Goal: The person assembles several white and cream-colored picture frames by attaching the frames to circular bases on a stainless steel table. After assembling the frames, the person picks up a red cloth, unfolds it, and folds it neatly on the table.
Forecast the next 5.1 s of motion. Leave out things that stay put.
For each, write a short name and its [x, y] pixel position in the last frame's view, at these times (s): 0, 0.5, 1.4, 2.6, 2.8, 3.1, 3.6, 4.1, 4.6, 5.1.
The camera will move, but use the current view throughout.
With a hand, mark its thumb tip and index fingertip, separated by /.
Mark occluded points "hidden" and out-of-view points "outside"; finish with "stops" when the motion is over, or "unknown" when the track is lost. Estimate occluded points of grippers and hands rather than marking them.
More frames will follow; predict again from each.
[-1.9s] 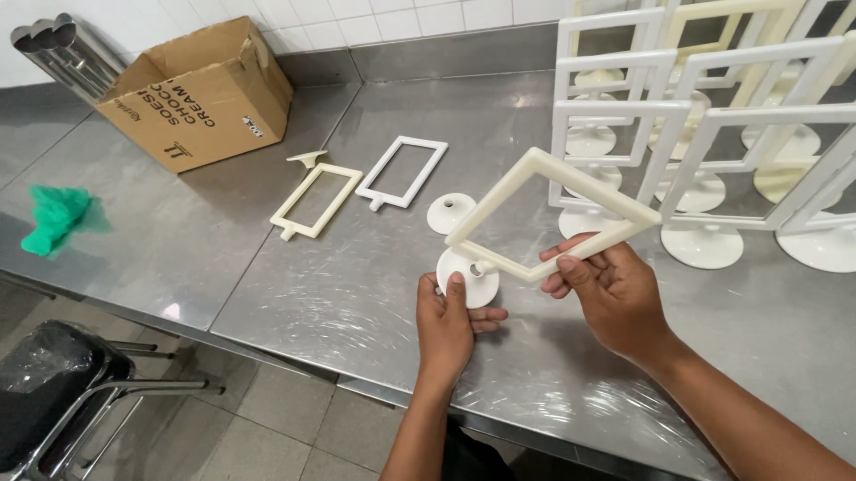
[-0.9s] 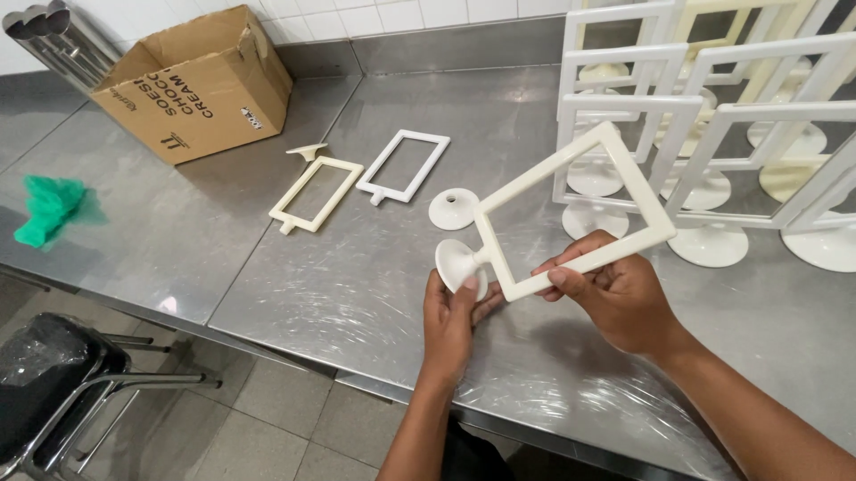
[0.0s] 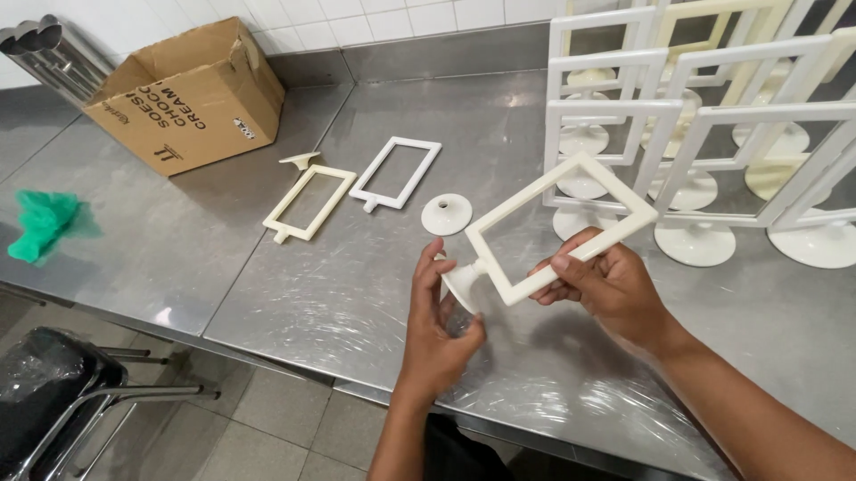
cream picture frame: [562, 227] [556, 231] [547, 225] [526, 237] [523, 259] [533, 219] [469, 97] [478, 90] [485, 68] [504, 31]
round white base: [460, 283] [455, 285] [457, 294] [457, 304] [475, 288] [501, 275] [483, 168] [491, 151] [495, 130] [511, 91]
left hand: [480, 321]/[455, 265] [423, 287]/[416, 259] [482, 323]/[444, 262] [448, 311]/[404, 269] [484, 305]/[486, 279] [504, 269]/[507, 257] [484, 160]/[478, 158] [490, 167]/[479, 138] [504, 157]/[499, 137] [515, 115]/[515, 99]
right hand: [559, 263]/[558, 264] [562, 264]/[557, 268] [555, 266]/[555, 270] [539, 280]/[534, 281] [538, 280]/[529, 282] [546, 266]/[551, 246] [526, 298]/[518, 279] [521, 300]/[513, 294] [519, 306]/[512, 296] [514, 291]/[510, 290]

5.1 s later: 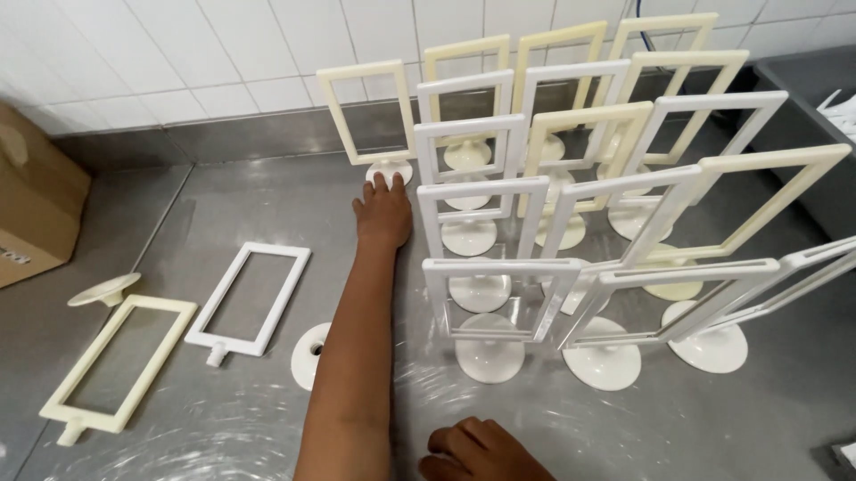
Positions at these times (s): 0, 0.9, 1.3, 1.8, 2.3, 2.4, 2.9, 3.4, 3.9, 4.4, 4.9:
white picture frame: [250, 298] [250, 298] [214, 341] outside [381, 476] [378, 459] outside outside outside outside outside
round white base: [320, 357] [320, 357] [320, 357] [320, 357] [320, 357] [320, 357] [320, 357] [326, 351] [400, 449] [493, 439] [508, 447]
left hand: [399, 196]/[396, 176] [295, 301]/[280, 283] [234, 374]/[227, 362] outside outside outside outside outside outside/[349, 458] [463, 443]/[451, 426] [473, 453]/[457, 447]
right hand: [429, 464]/[424, 461] [431, 480]/[421, 469] outside/[433, 475] outside/[411, 439] outside outside [386, 441]/[376, 396] [330, 351]/[320, 328] [405, 448]/[412, 422] [485, 459]/[490, 396] [494, 454]/[495, 408]

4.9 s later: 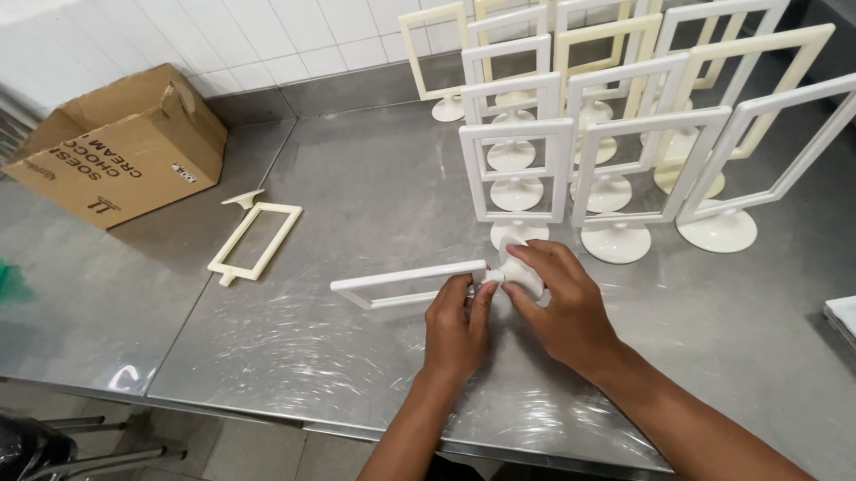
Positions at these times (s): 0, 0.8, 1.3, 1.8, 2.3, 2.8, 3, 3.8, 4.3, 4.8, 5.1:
white picture frame: [408, 285] [388, 291] [395, 291] [402, 276] [406, 272] [403, 275] [401, 276] [402, 277] [407, 279] [418, 283] [400, 286]
round white base: [519, 275] [487, 279] [501, 286] [500, 290] [505, 289] [501, 290] [507, 286] [509, 288] [518, 294] [530, 302] [507, 288]
left hand: [494, 284]/[483, 284] [467, 284]/[471, 269] [475, 288]/[478, 267] [472, 289]/[471, 257] [476, 291]/[477, 261] [476, 289]/[475, 261] [473, 288]/[472, 261] [477, 291]/[480, 276] [485, 296]/[488, 280] [497, 303]/[499, 278] [480, 292]/[483, 275]
right hand: [510, 287]/[510, 245] [498, 322]/[499, 249] [507, 332]/[503, 246] [509, 324]/[490, 263] [507, 331]/[508, 246] [508, 330]/[495, 263] [513, 325]/[502, 260] [508, 326]/[509, 248] [523, 284]/[517, 259] [542, 249]/[527, 323] [517, 301]/[519, 232]

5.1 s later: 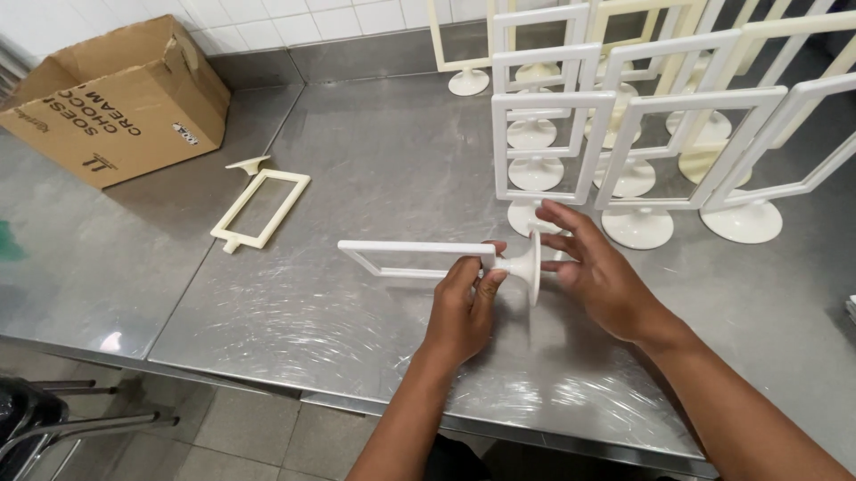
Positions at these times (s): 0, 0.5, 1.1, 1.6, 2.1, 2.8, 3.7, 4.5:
white picture frame: [417, 259] [422, 258] [429, 258] [435, 265] [443, 275] [442, 270] [448, 274] [401, 179]
round white base: [528, 267] [527, 271] [532, 274] [536, 274] [542, 278] [542, 280] [547, 279] [433, 241]
left hand: [500, 271]/[502, 253] [502, 269]/[502, 257] [506, 273]/[506, 256] [512, 278]/[512, 262] [508, 275]/[517, 257] [508, 276]/[519, 263] [525, 292]/[520, 252] [410, 242]/[431, 212]
right hand: [540, 280]/[543, 211] [520, 307]/[528, 213] [520, 314]/[525, 229] [520, 308]/[525, 237] [523, 313]/[530, 247] [524, 309]/[533, 247] [530, 312]/[541, 248] [512, 308]/[514, 242]

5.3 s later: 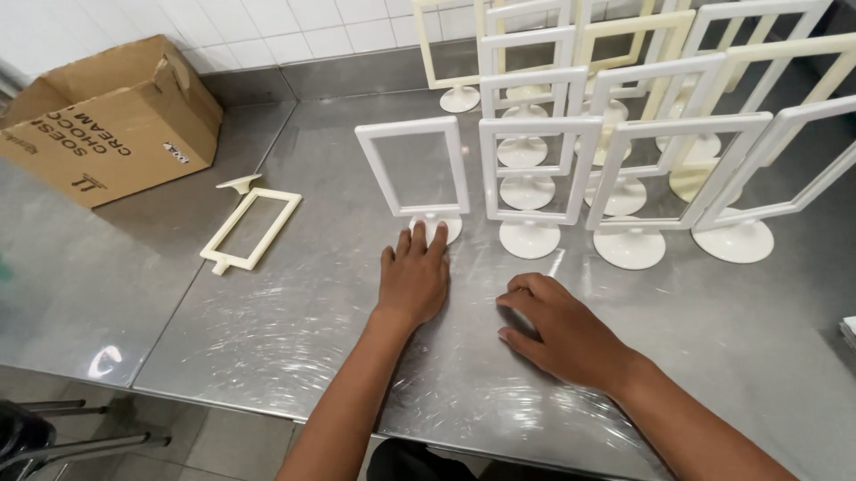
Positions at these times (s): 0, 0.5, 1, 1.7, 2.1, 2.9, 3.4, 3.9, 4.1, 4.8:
white picture frame: [416, 167] [420, 102] [432, 69] stops
round white base: [436, 226] [436, 161] [445, 127] stops
cream picture frame: [251, 228] [251, 228] [251, 228] [251, 228] [272, 231] [472, 376] [493, 348] [521, 330] [527, 336] [493, 280]
round cream base: [239, 183] [239, 183] [239, 183] [239, 183] [250, 190] [448, 277] [415, 265] [457, 322] [500, 354] [511, 300]
left hand: [445, 256]/[443, 227] [445, 188]/[442, 164] [451, 153]/[452, 131] [256, 202]/[243, 154] [255, 215]/[257, 198] [457, 307]/[452, 270] [401, 277]/[409, 268] [431, 303]/[468, 300] [494, 318]/[504, 342] [475, 287]/[498, 286]
right hand: [504, 333]/[498, 309] [500, 327]/[494, 307] [491, 320]/[486, 293] [493, 326]/[486, 299] [491, 321]/[485, 300] [504, 323]/[498, 293] [531, 296]/[534, 286] [555, 265]/[533, 248] [562, 266]/[531, 252] [528, 296]/[506, 282]

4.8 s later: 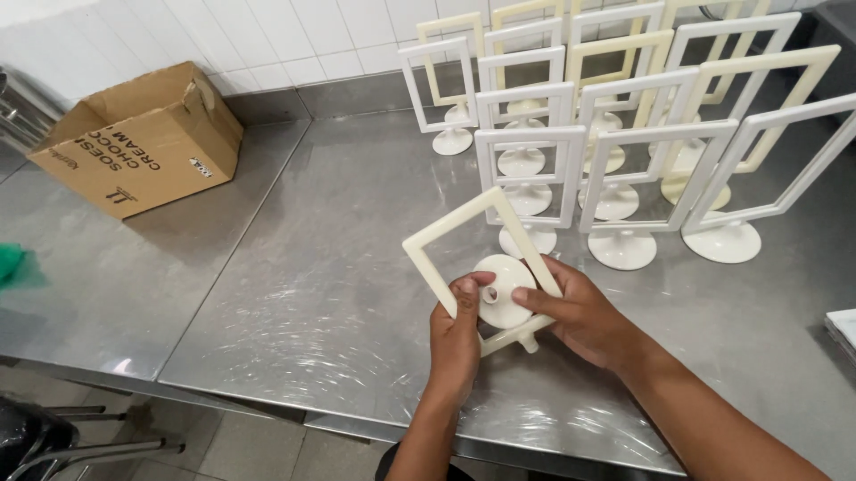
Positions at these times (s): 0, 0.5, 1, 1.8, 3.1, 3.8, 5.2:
cream picture frame: [484, 271] [490, 272] [473, 296] [414, 299] [411, 286] [419, 293] [417, 290]
round cream base: [503, 291] [507, 291] [503, 284] [525, 267] [512, 283] [525, 291] [517, 293]
left hand: [470, 280]/[494, 281] [524, 346]/[518, 320] [532, 354]/[516, 339] [500, 288]/[491, 282] [502, 296]/[501, 281] [512, 302]/[512, 284] [510, 304]/[512, 286]
right hand: [519, 287]/[501, 277] [512, 289]/[508, 291] [505, 306]/[493, 281] [532, 284]/[535, 234] [517, 323]/[519, 247] [528, 298]/[523, 249] [523, 323]/[516, 249]

